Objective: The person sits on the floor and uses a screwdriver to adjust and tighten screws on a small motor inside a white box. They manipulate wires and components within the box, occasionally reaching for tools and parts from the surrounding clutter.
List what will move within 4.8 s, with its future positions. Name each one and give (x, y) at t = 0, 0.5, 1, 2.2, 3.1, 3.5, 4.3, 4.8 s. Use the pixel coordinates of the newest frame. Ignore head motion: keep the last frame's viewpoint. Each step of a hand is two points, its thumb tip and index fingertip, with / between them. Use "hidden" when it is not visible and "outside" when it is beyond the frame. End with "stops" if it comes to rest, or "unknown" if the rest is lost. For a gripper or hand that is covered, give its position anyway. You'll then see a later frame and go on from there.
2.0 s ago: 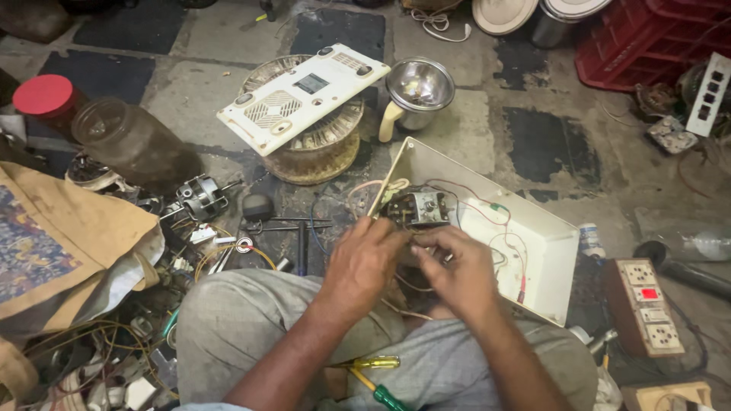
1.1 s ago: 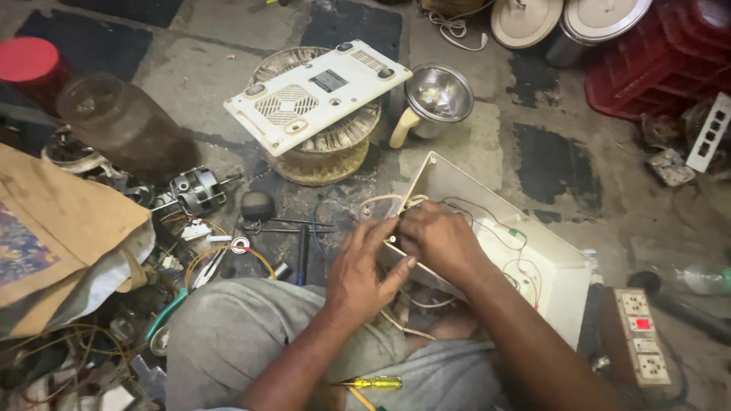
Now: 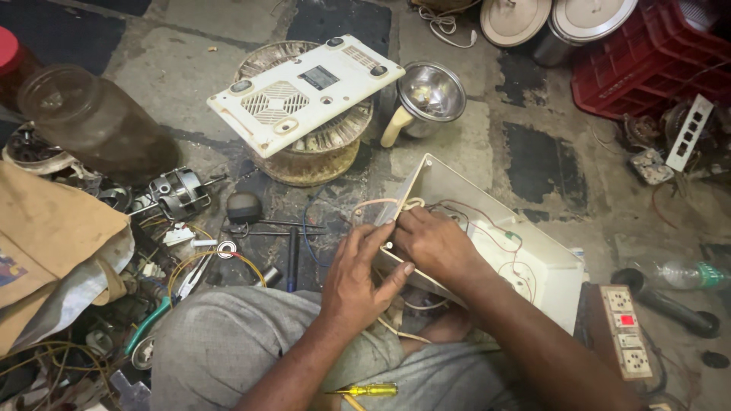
left hand: (409, 269)/(388, 222) (411, 270)/(390, 222) (413, 269)/(393, 220) (412, 270)/(394, 221) (410, 271)/(391, 223) (408, 268)/(390, 221) (394, 224)/(396, 205) (378, 214)/(379, 209)
right hand: (405, 251)/(398, 236) (405, 248)/(402, 234) (409, 247)/(400, 236) (408, 245)/(410, 232) (401, 238)/(404, 224) (412, 244)/(413, 224) (457, 261)/(475, 225) (434, 247)/(444, 212)

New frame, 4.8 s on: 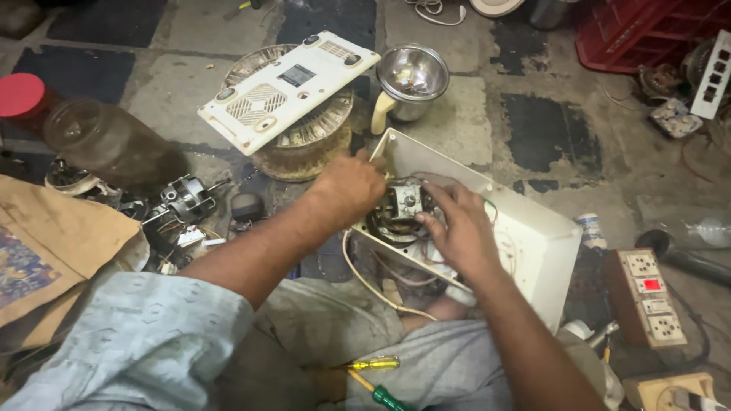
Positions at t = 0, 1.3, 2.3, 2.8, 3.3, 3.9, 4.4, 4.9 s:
white plastic appliance housing with motor: (474, 228) (467, 229) (453, 229) (442, 227) (453, 228) (441, 218) (445, 223) (453, 227)
left hand: (364, 196)/(366, 190) (352, 188)/(361, 178) (350, 176)/(359, 166) (347, 180)/(345, 163) (333, 220)/(317, 199) (359, 207)/(348, 189) (359, 213)/(348, 193) (359, 213)/(348, 194)
right hand: (419, 221)/(426, 185) (371, 210)/(368, 194) (372, 199)/(365, 182) (379, 194)/(371, 181) (373, 197)/(371, 179) (368, 205)/(365, 190) (367, 209)/(363, 189) (367, 208)/(365, 198)

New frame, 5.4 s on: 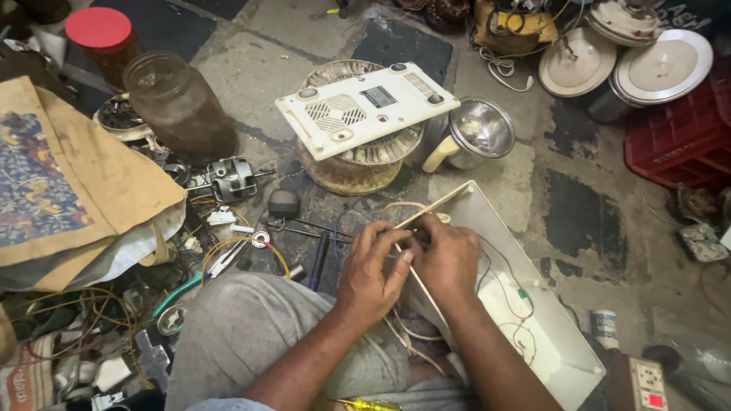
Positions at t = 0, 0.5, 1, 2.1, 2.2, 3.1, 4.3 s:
left hand: (410, 255)/(405, 233) (410, 255)/(405, 232) (411, 256)/(406, 233) (417, 239)/(424, 226) (409, 243)/(416, 231) (406, 242)/(415, 230) (408, 238)/(411, 227)
right hand: (410, 238)/(417, 227) (418, 231)/(419, 227) (413, 249)/(414, 230) (478, 256)/(480, 244) (478, 255)/(479, 243) (467, 258)/(467, 246) (462, 262)/(460, 250)

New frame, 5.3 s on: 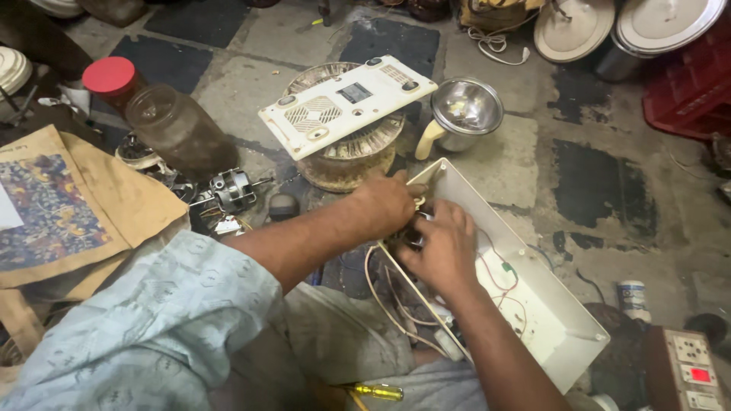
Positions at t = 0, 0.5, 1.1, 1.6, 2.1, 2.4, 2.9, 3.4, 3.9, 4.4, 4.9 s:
white plastic appliance housing with motor: (491, 280) (489, 279) (488, 282) (492, 282) (454, 296) (425, 338) (440, 336) (438, 329) (443, 340) (438, 339) (432, 339)
left hand: (395, 220)/(403, 211) (401, 218)/(408, 206) (398, 216)/(406, 207) (388, 205)/(407, 186) (407, 214)/(397, 177) (444, 242)/(455, 208) (469, 248)/(469, 225) (473, 245)/(474, 233) (473, 262)/(472, 249) (479, 228)/(476, 247) (471, 249)/(472, 254)
right hand: (400, 248)/(413, 227) (424, 235)/(430, 214) (429, 235)/(435, 216) (431, 226)/(429, 211) (453, 204)/(455, 189) (473, 235)/(480, 224) (498, 262)/(504, 249) (487, 249)/(496, 246) (485, 256)/(488, 250) (486, 262)/(485, 252) (486, 262)/(489, 252)

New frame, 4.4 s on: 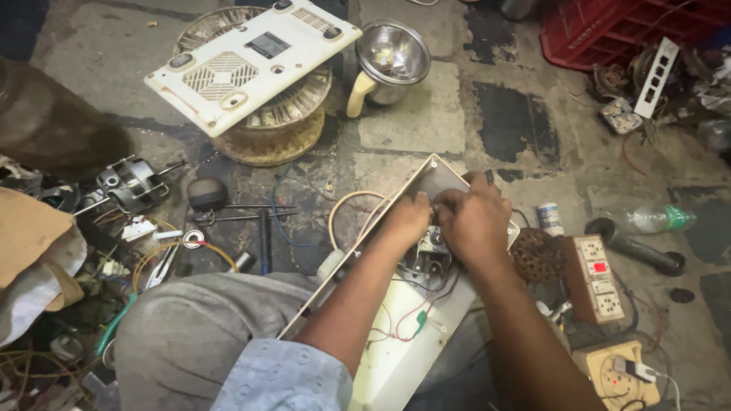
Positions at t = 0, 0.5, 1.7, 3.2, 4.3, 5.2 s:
left hand: (429, 178)/(426, 197) (422, 200)/(423, 204) (423, 210)/(421, 212) (425, 206)/(424, 210) (426, 209)/(426, 214) (415, 213)/(422, 212)
right hand: (438, 209)/(436, 201) (441, 210)/(441, 200) (432, 205)/(426, 198) (439, 211)/(429, 201) (443, 210)/(437, 206) (437, 225)/(433, 216)

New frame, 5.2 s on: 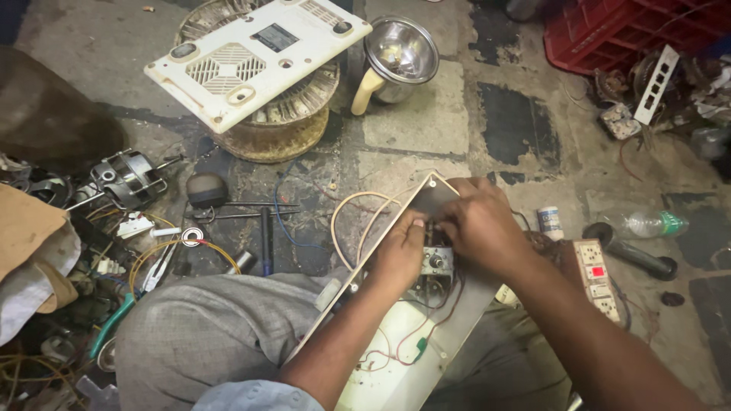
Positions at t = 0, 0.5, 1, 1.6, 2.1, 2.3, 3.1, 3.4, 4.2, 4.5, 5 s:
white plastic appliance housing with motor: (402, 303) (403, 309) (402, 307) (403, 303) (405, 301) (414, 282) (427, 286) stops
left hand: (421, 215)/(428, 215) (425, 227)/(426, 220) (434, 240)/(425, 223) (434, 239)/(421, 225) (400, 264)/(402, 218) (354, 257)/(345, 218) (380, 250)/(376, 207) (389, 204)/(403, 186) (389, 185)/(388, 175) (387, 189)/(387, 182) (384, 188)/(387, 181)
right hand: (443, 228)/(439, 219) (449, 238)/(437, 222) (442, 243)/(434, 224) (444, 237)/(431, 222) (508, 260)/(541, 224) (464, 293)/(491, 254) (443, 253)/(459, 216) (437, 259)/(457, 218) (439, 257)/(446, 248) stops

